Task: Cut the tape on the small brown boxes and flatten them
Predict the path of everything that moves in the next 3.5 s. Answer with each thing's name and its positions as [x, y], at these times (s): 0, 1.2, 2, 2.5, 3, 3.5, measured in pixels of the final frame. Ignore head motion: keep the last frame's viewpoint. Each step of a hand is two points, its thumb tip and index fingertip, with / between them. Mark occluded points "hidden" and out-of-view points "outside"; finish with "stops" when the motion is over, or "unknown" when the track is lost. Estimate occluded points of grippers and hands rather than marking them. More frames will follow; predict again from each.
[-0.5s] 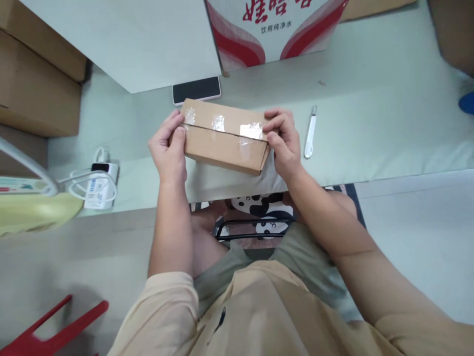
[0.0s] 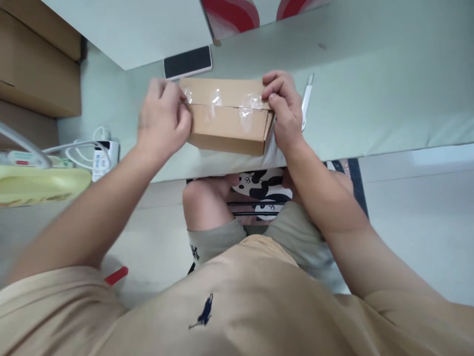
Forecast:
small brown cardboard box: [226, 115] [250, 101] [252, 124] [257, 121] stops
white utility knife: [307, 101] [307, 101] [305, 96] [321, 99] [298, 138] [271, 181]
right hand: [265, 87]/[257, 99] [287, 124]/[268, 100] [287, 113]/[288, 106] [327, 108]/[311, 100] unknown

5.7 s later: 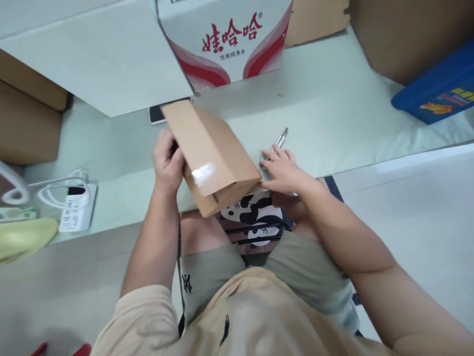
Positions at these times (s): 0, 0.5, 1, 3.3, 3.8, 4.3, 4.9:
small brown cardboard box: [211, 158] [208, 159] [209, 154] [222, 137] [217, 128] [262, 116] outside
left hand: [188, 143]/[191, 141] [145, 181]/[168, 171] [173, 202]/[180, 175] unknown
right hand: [259, 183]/[259, 168] [241, 170]/[239, 145] [242, 164]/[258, 154] [303, 106]/[281, 118] [276, 122]/[279, 122] [306, 134]/[316, 141] [318, 36]/[314, 38]

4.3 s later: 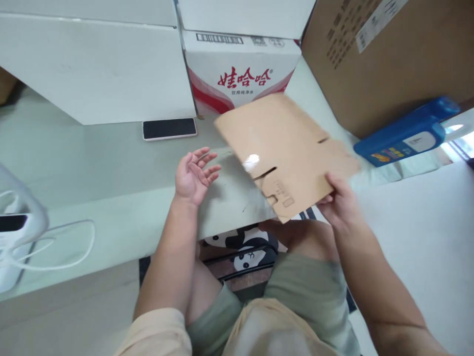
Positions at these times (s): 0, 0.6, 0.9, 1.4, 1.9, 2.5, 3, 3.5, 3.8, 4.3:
small brown cardboard box: [285, 153] [311, 52] hidden hidden hidden hidden hidden hidden hidden hidden
small brown cardboard box: hidden hidden hidden outside outside [110, 198] [204, 161] [255, 147] [255, 148] [249, 156]
left hand: [193, 150]/[207, 151] [187, 147]/[202, 151] [169, 161]/[161, 161] [9, 206]/[23, 209] outside outside [142, 167]/[170, 156] [197, 156]/[196, 146] [204, 163]/[188, 138] [205, 165]/[202, 149]
right hand: [323, 174]/[325, 178] [320, 100]/[320, 101] [243, 143]/[243, 140] [83, 155]/[74, 158] outside [149, 189]/[154, 194] [269, 172]/[264, 171] [279, 176]/[278, 164] [279, 174]/[297, 146] [282, 177]/[274, 165]

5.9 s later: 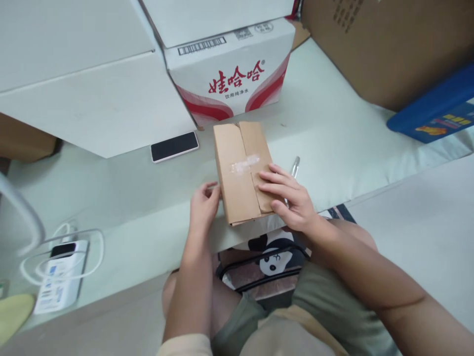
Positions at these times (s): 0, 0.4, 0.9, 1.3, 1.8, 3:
small brown cardboard box: [244, 172] [235, 181] [238, 179] [239, 180] [239, 177] [241, 176]
white utility knife: [294, 170] [294, 170] [286, 177] [291, 168] hidden hidden
left hand: [223, 183]/[220, 183] [213, 185]/[220, 173] [214, 189]/[225, 174] [216, 191]/[230, 173] [221, 192]/[233, 173] [219, 194]/[231, 174]
right hand: [270, 203]/[255, 187] [271, 216]/[254, 194] [287, 177]/[283, 177] [286, 172]/[289, 166] unknown

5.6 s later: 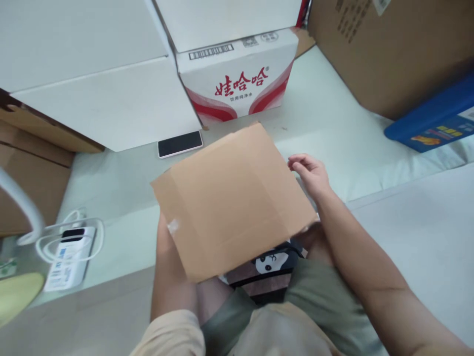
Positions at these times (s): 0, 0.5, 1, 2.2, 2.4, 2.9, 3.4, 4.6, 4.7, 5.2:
small brown cardboard box: [233, 201] [253, 219] [253, 168] [347, 45] [300, 60] hidden hidden hidden hidden hidden
small brown cardboard box: hidden hidden hidden [73, 153] [73, 153] [73, 153] [65, 147] [239, 177] [232, 182] [238, 188]
right hand: [292, 165]/[287, 161] [291, 163]/[285, 167] [317, 156]/[281, 159] [359, 89]/[359, 91] [304, 99]/[301, 102] [183, 158]/[180, 157] [7, 182]/outside [280, 159]/[280, 153] [278, 163]/[278, 155] [273, 171]/[271, 166]

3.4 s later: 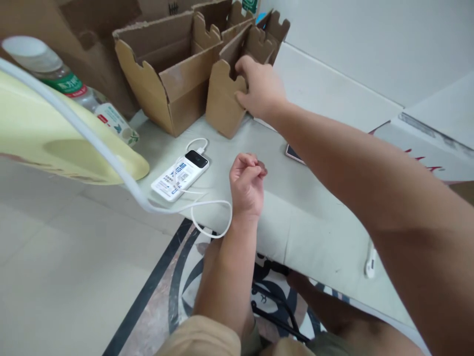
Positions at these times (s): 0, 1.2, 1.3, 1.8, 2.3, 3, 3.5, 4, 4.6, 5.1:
small brown cardboard box: [236, 84] [340, 218] [332, 216] [328, 224] [327, 229] [312, 191] [328, 202] [342, 207] [332, 202] [338, 204]
white utility knife: [370, 259] [370, 259] [370, 259] [370, 259] [370, 259] hidden hidden hidden [374, 247] [399, 250]
left hand: [261, 170]/[246, 170] [419, 219]/[396, 204] [418, 212]/[399, 215] [388, 216]/[364, 223] [369, 216]/[376, 212] [331, 179]/[327, 180] [335, 203]/[319, 212] unknown
right hand: [239, 90]/[235, 75] outside/[446, 245] outside/[444, 245] [448, 260]/[434, 250] [426, 267]/[424, 263] [430, 270]/[395, 225] [431, 266]/[428, 234] [422, 265]/[400, 236] [381, 245]/[380, 231] [414, 256]/[403, 239]

